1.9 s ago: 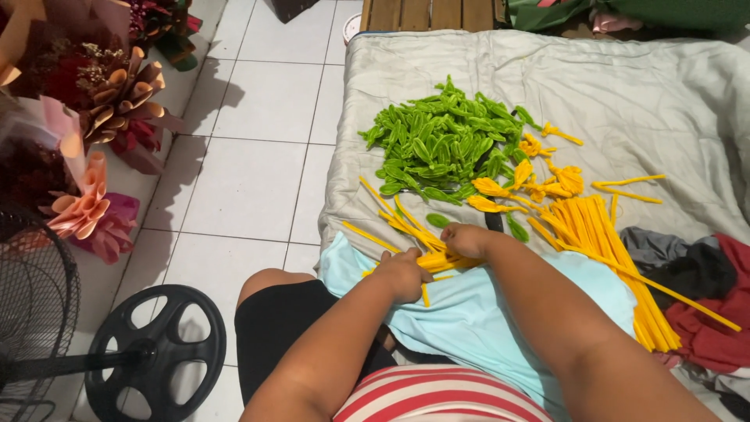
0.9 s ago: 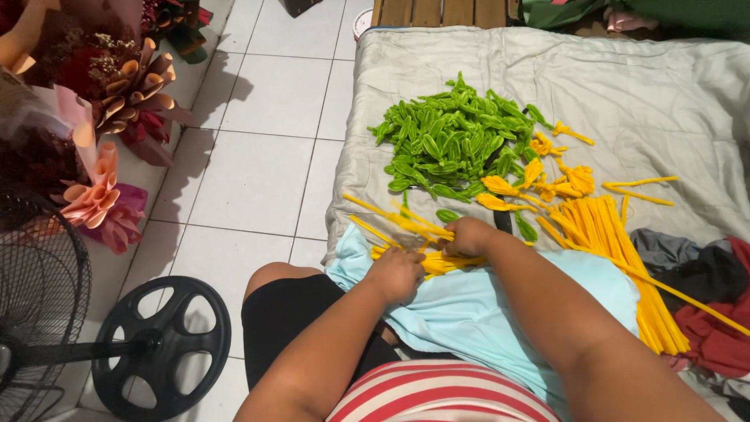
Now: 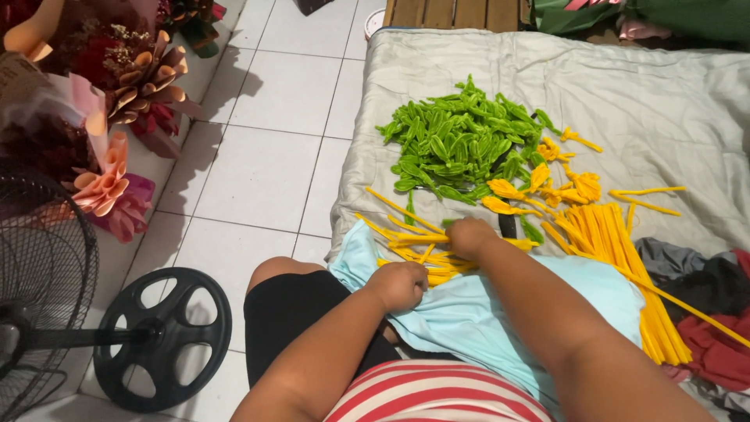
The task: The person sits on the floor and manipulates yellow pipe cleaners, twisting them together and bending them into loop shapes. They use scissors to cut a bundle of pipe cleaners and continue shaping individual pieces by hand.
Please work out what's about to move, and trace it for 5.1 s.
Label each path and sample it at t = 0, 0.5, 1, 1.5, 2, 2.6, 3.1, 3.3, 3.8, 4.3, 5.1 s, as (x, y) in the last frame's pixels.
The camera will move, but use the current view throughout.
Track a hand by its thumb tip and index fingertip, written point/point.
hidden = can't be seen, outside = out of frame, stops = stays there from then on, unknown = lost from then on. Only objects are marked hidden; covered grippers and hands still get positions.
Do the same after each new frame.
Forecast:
bunch of long yellow pipe cleaners: (448, 239) (472, 188) (591, 130) (484, 210) (513, 139) (529, 235) stops
long yellow pipe cleaner: hidden hidden hidden hidden (395, 144) (480, 194) (454, 160) (438, 170) (441, 164) (405, 188) (460, 190)
left hand: (419, 287)/(426, 289) (394, 240)/(396, 239) (407, 227)/(412, 232) (465, 186)/(469, 197) (383, 173)/(407, 178) (431, 209)/(437, 215) (408, 155)/(422, 178) (400, 162)/(412, 182) (404, 174)/(424, 172) (414, 175)/(446, 182) (475, 224)/(480, 206)
right hand: (446, 245)/(450, 242) (468, 199)/(469, 189) (543, 152)/(539, 141) (453, 232)/(447, 224) (504, 162)/(507, 161) (502, 189)/(493, 175) (457, 243)/(448, 238) (441, 253)/(436, 258) (450, 252)/(449, 252) (461, 254)/(456, 251) (476, 258)/(470, 261)

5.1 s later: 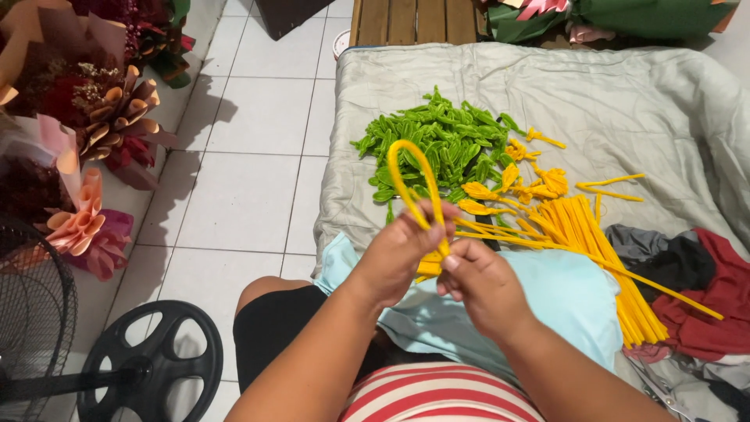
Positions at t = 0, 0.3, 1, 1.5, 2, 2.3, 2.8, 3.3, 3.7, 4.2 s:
long yellow pipe cleaner: (416, 193) (418, 193) (397, 222) (393, 233) (360, 189) (348, 192) (366, 200) stops
long yellow pipe cleaner: hidden hidden hidden hidden hidden hidden (457, 205) (449, 178) (440, 213) (428, 188)
left hand: (443, 224)/(447, 207) (443, 231)/(459, 230) (391, 198)/(406, 204) (363, 183)/(378, 190) (323, 179)/(332, 175) (341, 220)/(338, 215) (342, 220)/(346, 218) (399, 216)/(389, 218) (430, 222)/(428, 210) (439, 217)/(438, 195)
right hand: (450, 257)/(446, 260) (455, 256)/(450, 259) (454, 276)/(456, 284) (450, 279)/(454, 288) (446, 194)/(450, 186) (455, 242)/(463, 232) (471, 222)/(471, 224) (467, 199)/(466, 180) (453, 214)/(448, 205) (476, 224)/(474, 218)

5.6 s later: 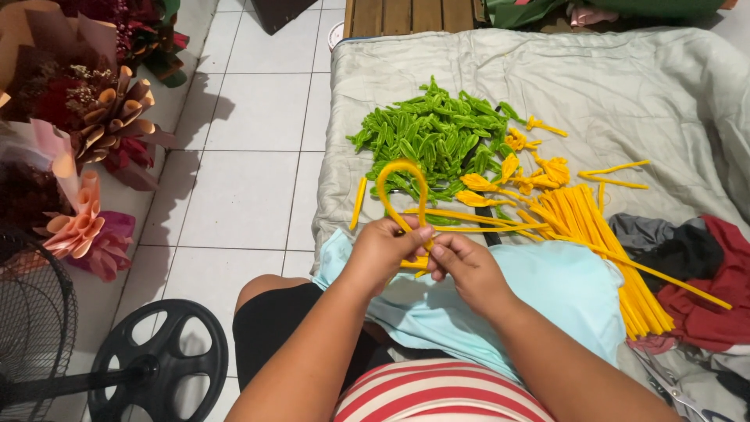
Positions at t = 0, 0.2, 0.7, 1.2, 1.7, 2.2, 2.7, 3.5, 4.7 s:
long yellow pipe cleaner: (402, 193) (394, 188) (413, 199) (407, 205) (409, 212) (402, 218) (399, 223) (400, 225) (358, 191)
left hand: (429, 232)/(423, 227) (426, 227)/(420, 224) (439, 238)/(434, 232) (447, 257)/(445, 247) (431, 228)/(430, 233) (398, 203)/(403, 208) (366, 189)/(380, 193) (355, 189)/(372, 192) (377, 256)/(367, 251)
right hand: (437, 245)/(429, 251) (437, 248)/(433, 240) (441, 250)/(439, 250) (446, 254)/(439, 260) (451, 259)/(453, 273) (449, 262)/(451, 274) (446, 262)/(448, 275) (447, 262)/(446, 273) (439, 242)/(432, 238)

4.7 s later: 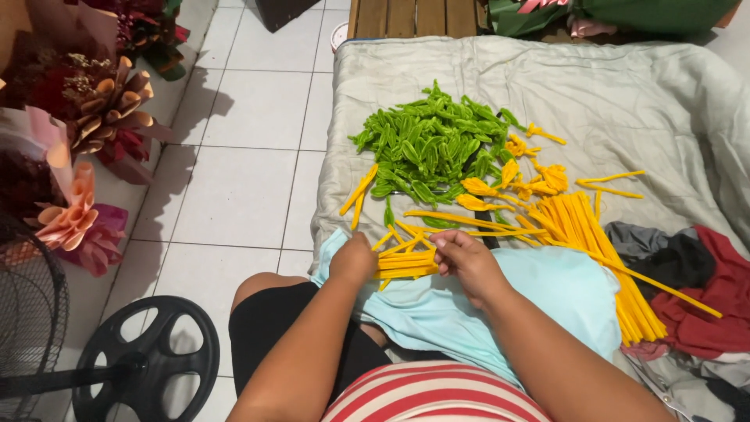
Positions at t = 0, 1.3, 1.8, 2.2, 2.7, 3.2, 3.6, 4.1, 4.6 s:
short yellow pipe cleaner: hidden (385, 223) (409, 223) (416, 217) (420, 207) (423, 210) (426, 208) (419, 212) (415, 225)
left hand: (376, 255)/(365, 249) (377, 252)/(377, 258) (395, 240)/(396, 239) (402, 228)/(410, 233) (407, 212)/(409, 214) (413, 213)/(416, 214) (416, 212)/(417, 211) (421, 224)/(421, 227) (432, 243)/(427, 239)
right hand: (439, 243)/(432, 238) (467, 223)/(478, 204) (445, 198)/(445, 174) (437, 224)/(433, 219) (436, 231)/(435, 230) (430, 237)/(427, 235) (434, 234)/(428, 242) (433, 234)/(429, 243) (433, 245)/(433, 257)

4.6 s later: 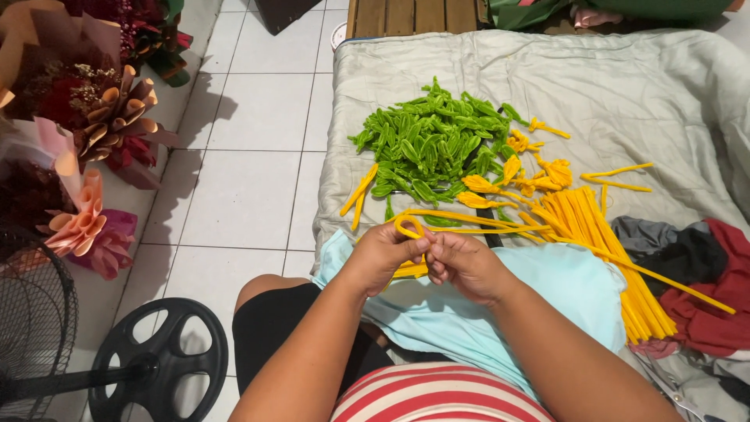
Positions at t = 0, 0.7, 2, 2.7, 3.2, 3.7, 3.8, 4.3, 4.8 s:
short yellow pipe cleaner: (409, 226) (418, 237) (418, 239) (368, 212) stops
short yellow pipe cleaner: hidden hidden hidden hidden hidden (409, 254) (411, 244) (419, 219) (424, 206)
left hand: (430, 243)/(425, 239) (410, 228)/(415, 223) (405, 219)/(404, 225) (366, 218)/(362, 211) (367, 240)/(366, 240) (383, 271)/(384, 270) (378, 265)/(381, 263) (412, 245)/(407, 243) (418, 234)/(412, 232)
right hand: (432, 245)/(431, 257) (436, 248)/(434, 262) (434, 248)/(432, 260) (446, 223)/(436, 223) (447, 225)/(438, 226) (430, 250)/(422, 238) (432, 249)/(431, 235) (435, 235)/(432, 247) (444, 227)/(442, 230)

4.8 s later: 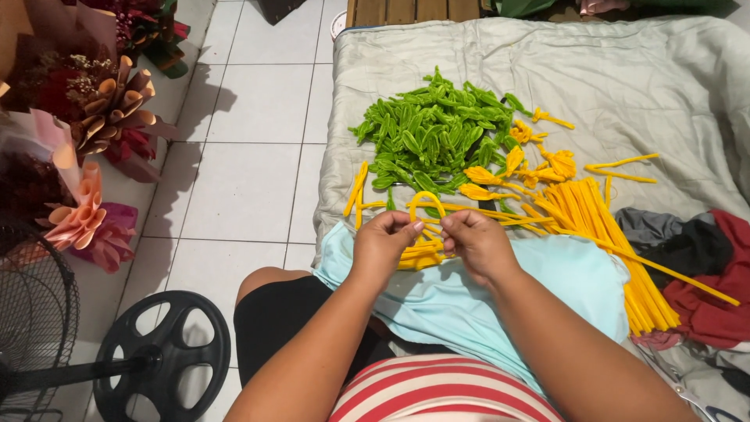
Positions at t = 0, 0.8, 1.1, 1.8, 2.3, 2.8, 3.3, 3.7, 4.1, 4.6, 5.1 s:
short yellow pipe cleaner: (425, 197) (428, 205) (420, 210) (418, 208) (424, 211) (418, 220) (421, 227) (425, 234) (372, 190) (383, 199) (383, 199)
bunch of short yellow pipe cleaners: (421, 256) (421, 256) (421, 256) (421, 256) (421, 256) (421, 256) (421, 256) (421, 256) (421, 256) (421, 256) (419, 239)
left hand: (419, 226)/(413, 223) (428, 222)/(421, 221) (430, 223)/(425, 221) (429, 223)/(427, 219) (435, 228)/(434, 222) (434, 234)/(429, 236) (419, 214)/(421, 218) (414, 207)/(412, 213) (358, 196)/(355, 196) (396, 242)/(409, 239) (401, 226)/(409, 209)
right hand: (445, 218)/(444, 221) (431, 231)/(431, 234) (434, 236)/(432, 240) (435, 234)/(433, 237) (435, 237)/(437, 244) (436, 244)/(437, 251) (436, 247)/(437, 254) (437, 247)/(437, 254) (452, 213)/(446, 217) (445, 220)/(443, 225) (446, 219)/(445, 223)

